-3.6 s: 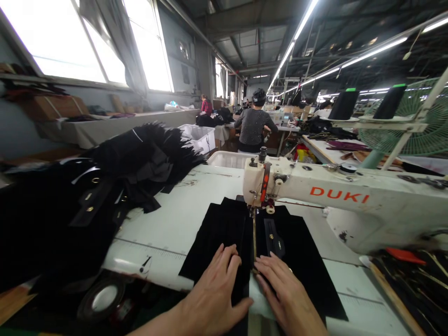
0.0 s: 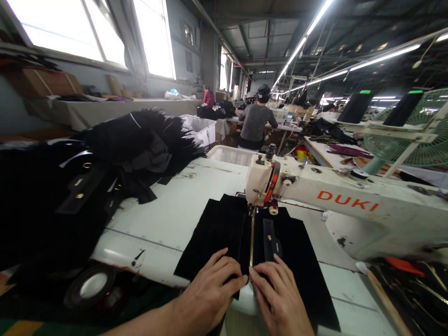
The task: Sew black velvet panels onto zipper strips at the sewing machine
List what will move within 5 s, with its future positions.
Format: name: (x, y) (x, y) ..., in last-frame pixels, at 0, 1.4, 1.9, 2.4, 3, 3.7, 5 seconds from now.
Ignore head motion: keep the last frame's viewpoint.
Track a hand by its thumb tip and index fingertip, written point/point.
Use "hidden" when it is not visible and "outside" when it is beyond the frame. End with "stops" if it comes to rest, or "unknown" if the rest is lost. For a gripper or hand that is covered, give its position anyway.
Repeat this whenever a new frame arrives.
black velvet panels with gold zipper: (252, 250) hidden hidden (251, 219) (244, 210) stops

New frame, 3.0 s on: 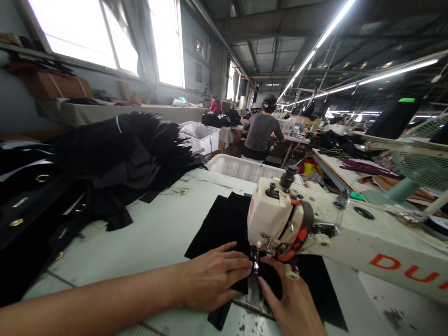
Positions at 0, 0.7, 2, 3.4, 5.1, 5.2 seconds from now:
black velvet panels with gold zipper: (245, 250) (246, 248) (249, 249) (246, 238) outside outside
left hand: (240, 299)/(258, 276) (238, 269)/(248, 276) (237, 281)/(248, 290) (243, 276)/(254, 274) outside/(149, 275) outside/(160, 285)
right hand: (265, 275)/(261, 258) (262, 271)/(254, 266) (267, 248)/(264, 256) (272, 267)/(257, 257) outside/(244, 318) (221, 290)/(229, 259)

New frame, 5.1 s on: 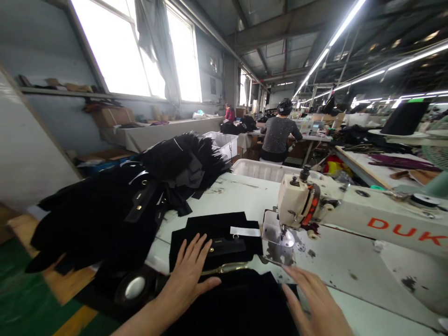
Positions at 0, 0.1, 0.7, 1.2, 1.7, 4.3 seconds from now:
black velvet panels with gold zipper: (225, 271) (232, 277) (226, 285) (210, 305) (220, 318) outside
left hand: (217, 275)/(214, 238) (222, 284)/(221, 246) (207, 246)/(200, 223) (193, 237)/(205, 225) (238, 297)/(242, 278) outside
right hand: (283, 283)/(280, 262) (262, 250)/(264, 232) (258, 291)/(245, 290) (261, 301)/(253, 278) (248, 279)/(247, 289) outside

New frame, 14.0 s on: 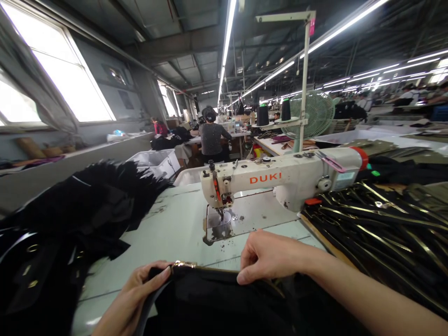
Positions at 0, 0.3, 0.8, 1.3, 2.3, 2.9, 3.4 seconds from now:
black velvet panels with gold zipper: (221, 301) (220, 300) (214, 302) (206, 303) (225, 308) (218, 314) (197, 325)
left hand: (175, 269)/(172, 267) (177, 269)/(176, 267) (189, 265)/(189, 271) (192, 265)/(192, 270) (231, 295)/(232, 296) (218, 297)/(220, 299) (213, 328)/(212, 329)
right hand: (241, 288)/(250, 286) (239, 299)/(254, 288) (242, 307)/(257, 299) (246, 300)/(254, 296) (248, 295)/(250, 299) (242, 303)/(225, 306) (188, 305)/(208, 301)

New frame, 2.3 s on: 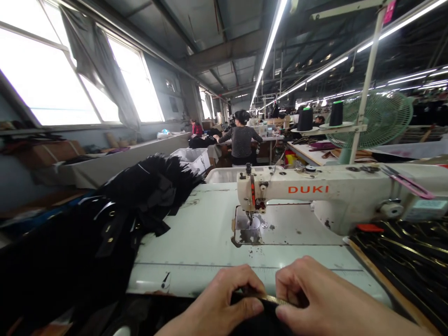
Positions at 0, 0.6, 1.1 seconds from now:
black velvet panels with gold zipper: (262, 317) (259, 321) (240, 324)
left hand: (270, 306)/(268, 308) (259, 304)/(256, 306) (259, 335)/(250, 334)
right hand: (288, 314)/(292, 319) (287, 321)/(268, 316) (233, 301)/(248, 303)

